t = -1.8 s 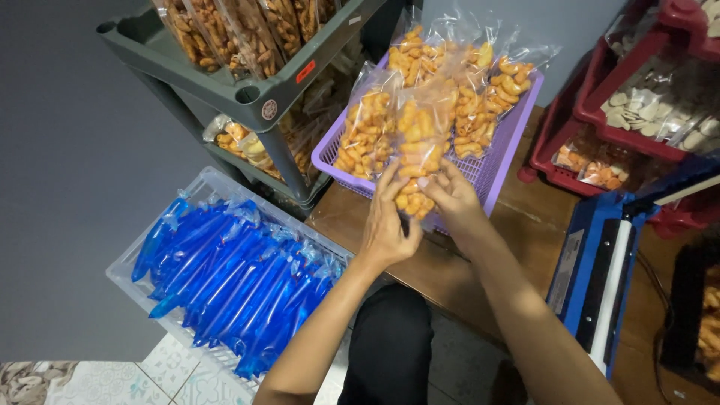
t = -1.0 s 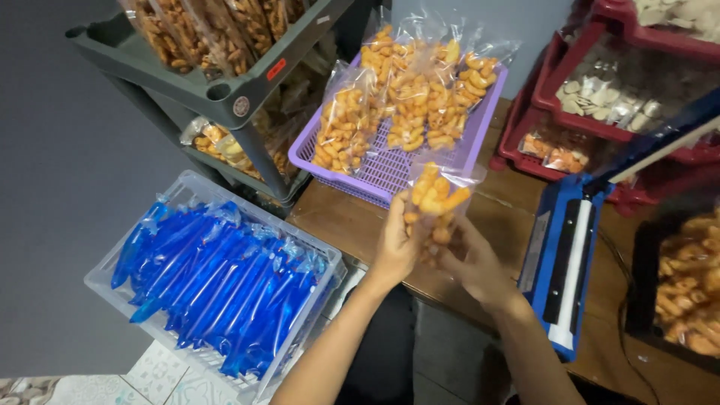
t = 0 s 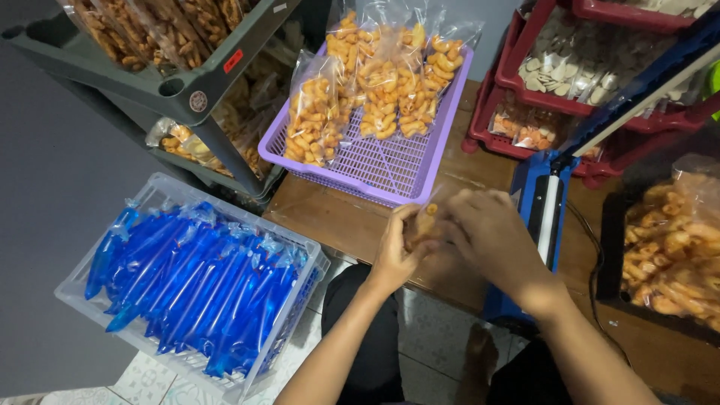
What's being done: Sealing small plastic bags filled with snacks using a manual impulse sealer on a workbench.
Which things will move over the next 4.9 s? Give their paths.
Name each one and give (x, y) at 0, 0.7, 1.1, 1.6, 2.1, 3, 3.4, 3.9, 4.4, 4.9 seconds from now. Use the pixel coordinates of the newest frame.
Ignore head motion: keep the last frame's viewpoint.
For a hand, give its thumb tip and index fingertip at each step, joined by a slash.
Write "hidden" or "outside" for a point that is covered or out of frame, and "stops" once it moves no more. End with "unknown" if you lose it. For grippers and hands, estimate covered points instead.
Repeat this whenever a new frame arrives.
clear bag of orange snacks: (429, 228) (424, 236) (417, 243) (416, 240) (419, 237) (439, 249) (457, 256) (463, 267) (470, 259) (481, 234)
left hand: (438, 242)/(420, 210) (420, 228)/(425, 210) (411, 229)/(415, 215) (433, 277)/(418, 225) (422, 257)/(412, 227) (437, 268)/(427, 237) (449, 280)/(438, 244) (455, 287)/(440, 255) (459, 277)/(445, 247) (460, 236)/(455, 219)
right hand: (442, 224)/(448, 222) (440, 234)/(444, 231) (437, 235)/(439, 235) (440, 236)/(441, 238) (419, 248)/(426, 234) (462, 240)/(447, 226) (480, 228)/(477, 235) (501, 256)/(498, 232) (535, 231)/(537, 214) (528, 222)/(539, 208)

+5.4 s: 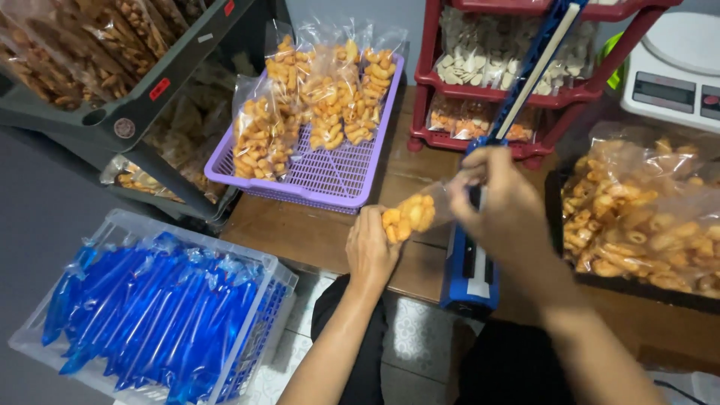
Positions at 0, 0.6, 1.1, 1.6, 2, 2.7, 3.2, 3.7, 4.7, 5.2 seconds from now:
clear bag of orange snacks: (411, 216) (408, 216) (410, 214) (409, 216) (411, 214) (408, 213) (413, 220) (421, 211) (436, 214) (440, 216)
left hand: (404, 233)/(387, 214) (398, 237)/(383, 217) (406, 239)/(386, 217) (412, 240)/(389, 218) (417, 241)/(392, 218) (413, 238)/(390, 216) (420, 249)/(408, 219) (383, 218)/(395, 211) (402, 216)/(406, 217) (403, 215)/(409, 212)
right hand: (454, 186)/(469, 165) (472, 175)/(482, 160) (445, 205)/(450, 205) (440, 205)/(442, 190) (451, 186)/(450, 193) (437, 186)/(439, 195) (453, 206)/(447, 197) (472, 175)/(467, 170) (481, 176)/(470, 186) (488, 173)/(464, 182)

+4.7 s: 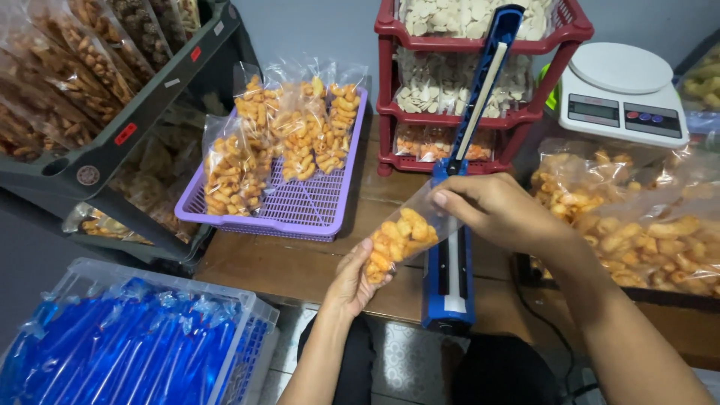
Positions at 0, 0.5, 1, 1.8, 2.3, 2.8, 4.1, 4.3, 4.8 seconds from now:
clear bag of orange snacks: (405, 234) (409, 236) (408, 239) (399, 239) (398, 242) (398, 229) (409, 217) (408, 220) (402, 222)
left hand: (374, 239)/(379, 240) (375, 238)/(381, 235) (372, 245)/(366, 227) (371, 245)/(359, 231) (371, 245)/(357, 229) (365, 232)/(370, 221) (374, 214)/(374, 211) (376, 216)/(376, 214) (373, 219)/(371, 217)
right hand: (439, 196)/(431, 205) (444, 192)/(424, 202) (489, 195)/(460, 215) (461, 225)/(456, 199) (446, 205)/(451, 214) (457, 192)/(457, 202) (543, 171)/(531, 173) (557, 163)/(544, 164) (570, 167)/(557, 167)

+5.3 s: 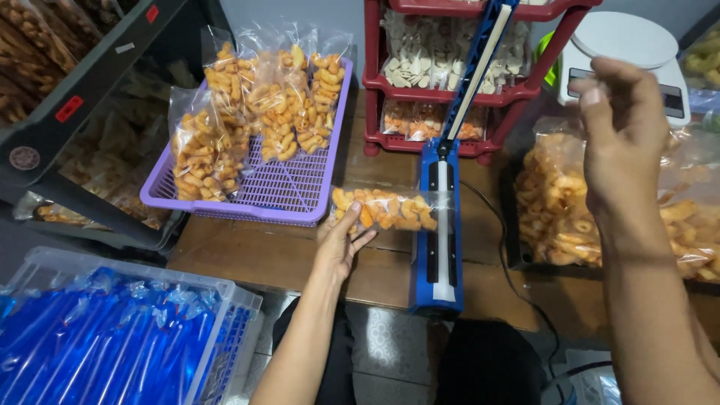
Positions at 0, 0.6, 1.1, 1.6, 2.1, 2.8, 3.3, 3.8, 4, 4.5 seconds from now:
clear bag of orange snacks: (390, 210) (392, 224) (386, 236) (381, 263) (382, 268) (379, 239) (394, 228) stops
left hand: (361, 206)/(360, 204) (341, 240)/(353, 226) (338, 275)/(325, 239) (362, 227)/(367, 222) (353, 215)/(362, 210) (380, 192)/(386, 188) (421, 200)/(425, 196) (413, 200)/(418, 188) (422, 201)/(424, 189) (402, 270)/(401, 192)
right hand: (591, 92)/(597, 70) (463, 230)/(476, 203) (408, 215)/(406, 224) (411, 234)/(408, 228) (421, 231)/(412, 228) (430, 240)/(424, 239) (528, 225)/(516, 219) (530, 223)/(517, 220) (529, 223)/(516, 219) (534, 217)/(520, 217)

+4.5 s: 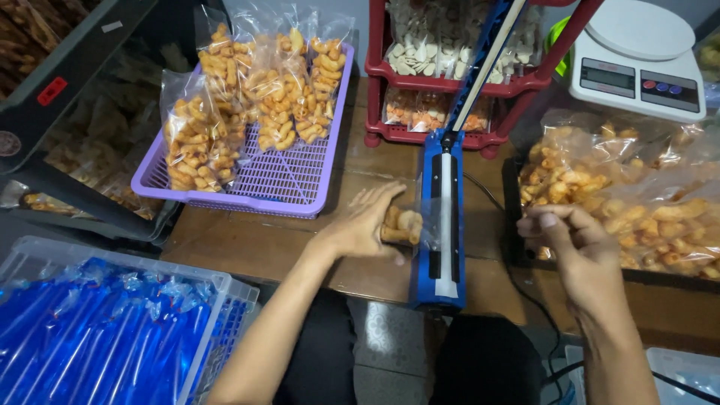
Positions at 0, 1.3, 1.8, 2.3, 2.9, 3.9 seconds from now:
blue impulse sealer lever arm: (486, 58) (486, 58) (486, 58) (478, 117) (468, 184) (455, 205)
left hand: (405, 265)/(405, 184) (369, 237)/(394, 196) (374, 237)/(388, 203) (370, 233)/(394, 195) stops

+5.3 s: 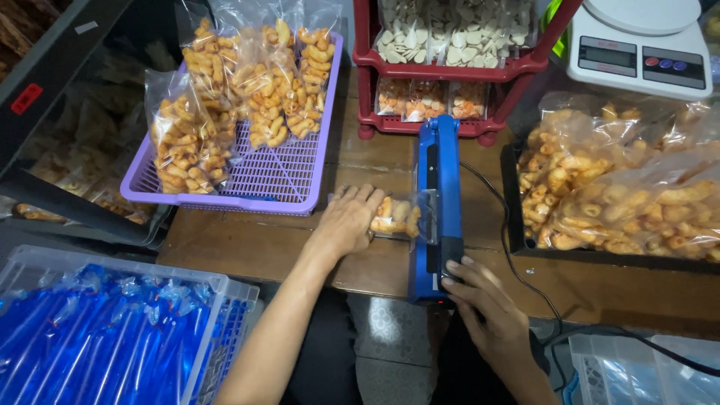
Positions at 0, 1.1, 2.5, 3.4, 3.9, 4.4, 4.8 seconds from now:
clear bag of orange snacks: (389, 216) (392, 217) (412, 179) (610, 204) outside outside outside
blue impulse sealer lever arm: (449, 200) (471, 161) (478, 49) (484, 32) stops
left hand: (364, 231)/(383, 192) (369, 232)/(385, 192) (377, 208)/(377, 156) (637, 273)/(564, 172) outside (706, 243)/(708, 190) (687, 269)/(693, 202)
right hand: (454, 300)/(447, 283) (498, 216)/(492, 193) outside (648, 206)/(645, 219) outside (712, 247)/outside (702, 225)/outside

